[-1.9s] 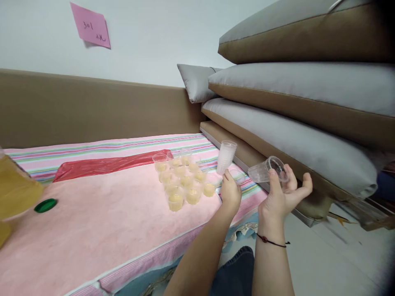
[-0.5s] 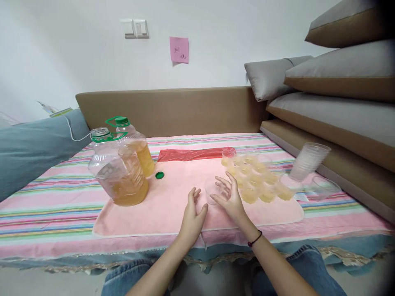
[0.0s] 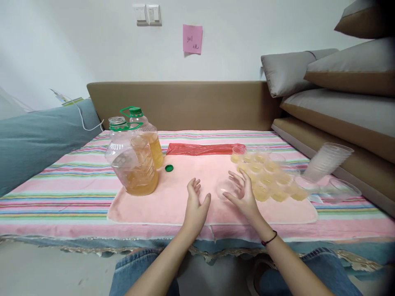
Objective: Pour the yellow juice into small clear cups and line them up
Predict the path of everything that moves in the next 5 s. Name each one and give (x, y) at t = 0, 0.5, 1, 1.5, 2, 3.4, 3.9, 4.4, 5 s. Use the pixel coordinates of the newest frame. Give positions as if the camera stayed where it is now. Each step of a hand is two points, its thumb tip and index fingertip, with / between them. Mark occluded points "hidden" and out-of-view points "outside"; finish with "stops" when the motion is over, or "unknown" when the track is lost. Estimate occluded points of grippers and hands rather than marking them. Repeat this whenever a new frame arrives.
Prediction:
large open juice bottle with pink label: (131, 160) (131, 160) (137, 167) (139, 167) (185, 182) (305, 255) (304, 246) (300, 243) (299, 242)
left hand: (208, 193)/(197, 179) (148, 179)/(130, 170) (116, 175)/(114, 169) (104, 178)/(115, 173) (146, 195)/(162, 177) outside/(321, 270) outside/(318, 273) outside/(311, 269) (293, 288)/(313, 265)
right hand: (224, 191)/(239, 170) (190, 178)/(202, 155) (134, 177)/(151, 153) (125, 179)/(152, 146) (180, 194)/(200, 149) (337, 244)/(299, 215) unknown

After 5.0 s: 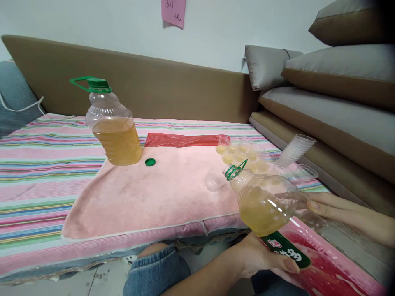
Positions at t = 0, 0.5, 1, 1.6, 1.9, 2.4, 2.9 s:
left hand: (300, 277)/(302, 245) (300, 273)/(302, 243) (296, 270)/(301, 241) (296, 267)/(302, 240) (294, 263)/(304, 242) stops
right hand: (305, 203)/(285, 198) (300, 201)/(284, 197) (299, 199)/(281, 194) (295, 199)/(278, 193) stops

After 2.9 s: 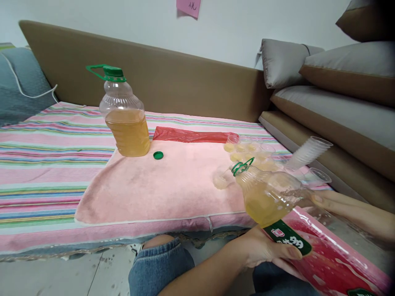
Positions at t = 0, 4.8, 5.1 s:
large open juice bottle with pink label: (302, 226) (109, 153) (105, 148)
left hand: (309, 265)/(315, 242) (79, 187)/(92, 171) (105, 178)/(93, 174)
right hand: (308, 199)/(291, 196) (103, 172)/(137, 141) (109, 170)/(135, 137)

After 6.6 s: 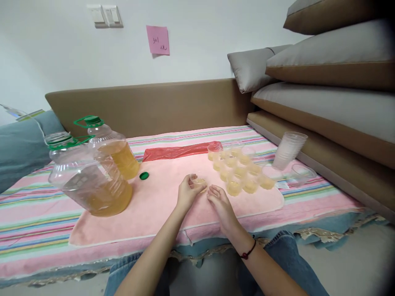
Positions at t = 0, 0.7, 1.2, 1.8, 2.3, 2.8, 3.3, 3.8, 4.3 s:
small clear plastic cup: (199, 184) (198, 155) (200, 154) stops
small clear plastic cup: (300, 173) (300, 173) (300, 173) (300, 173) (310, 175) (317, 164) (246, 158) (197, 193) (197, 198)
left hand: (205, 185)/(197, 177) (199, 152)/(196, 151) (206, 155)/(197, 154) (222, 145)/(219, 140) (331, 179)/(310, 170) (336, 168)/(300, 159) (257, 173)/(230, 156) (198, 193)/(182, 181) (196, 198)/(185, 188)
right hand: (208, 194)/(211, 186) (206, 196)/(209, 188) (205, 196)/(208, 188) (292, 161)/(288, 160) (342, 175)/(325, 168) unknown

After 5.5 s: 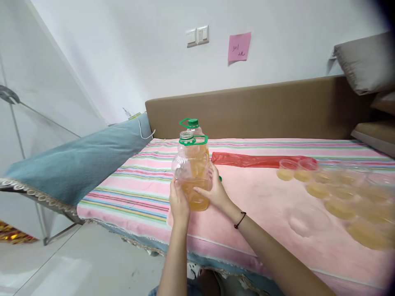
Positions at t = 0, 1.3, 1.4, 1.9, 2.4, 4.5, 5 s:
large open juice bottle with pink label: (192, 173) outside outside outside outside outside outside
left hand: (176, 181)/(178, 174) outside outside unknown

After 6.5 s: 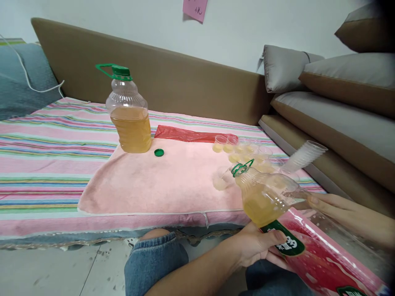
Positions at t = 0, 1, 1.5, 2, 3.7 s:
large open juice bottle with pink label: (300, 224) (300, 224) (301, 224) (300, 224) (297, 236)
left hand: (284, 240)/(295, 226) (286, 241)/(295, 225) (287, 242)/(296, 227) (286, 242)/(295, 228) (277, 277)/(276, 215)
right hand: (303, 202)/(291, 199) (302, 201)/(287, 200) (302, 201)/(286, 198) (304, 201)/(288, 201) (339, 236)/(294, 192)

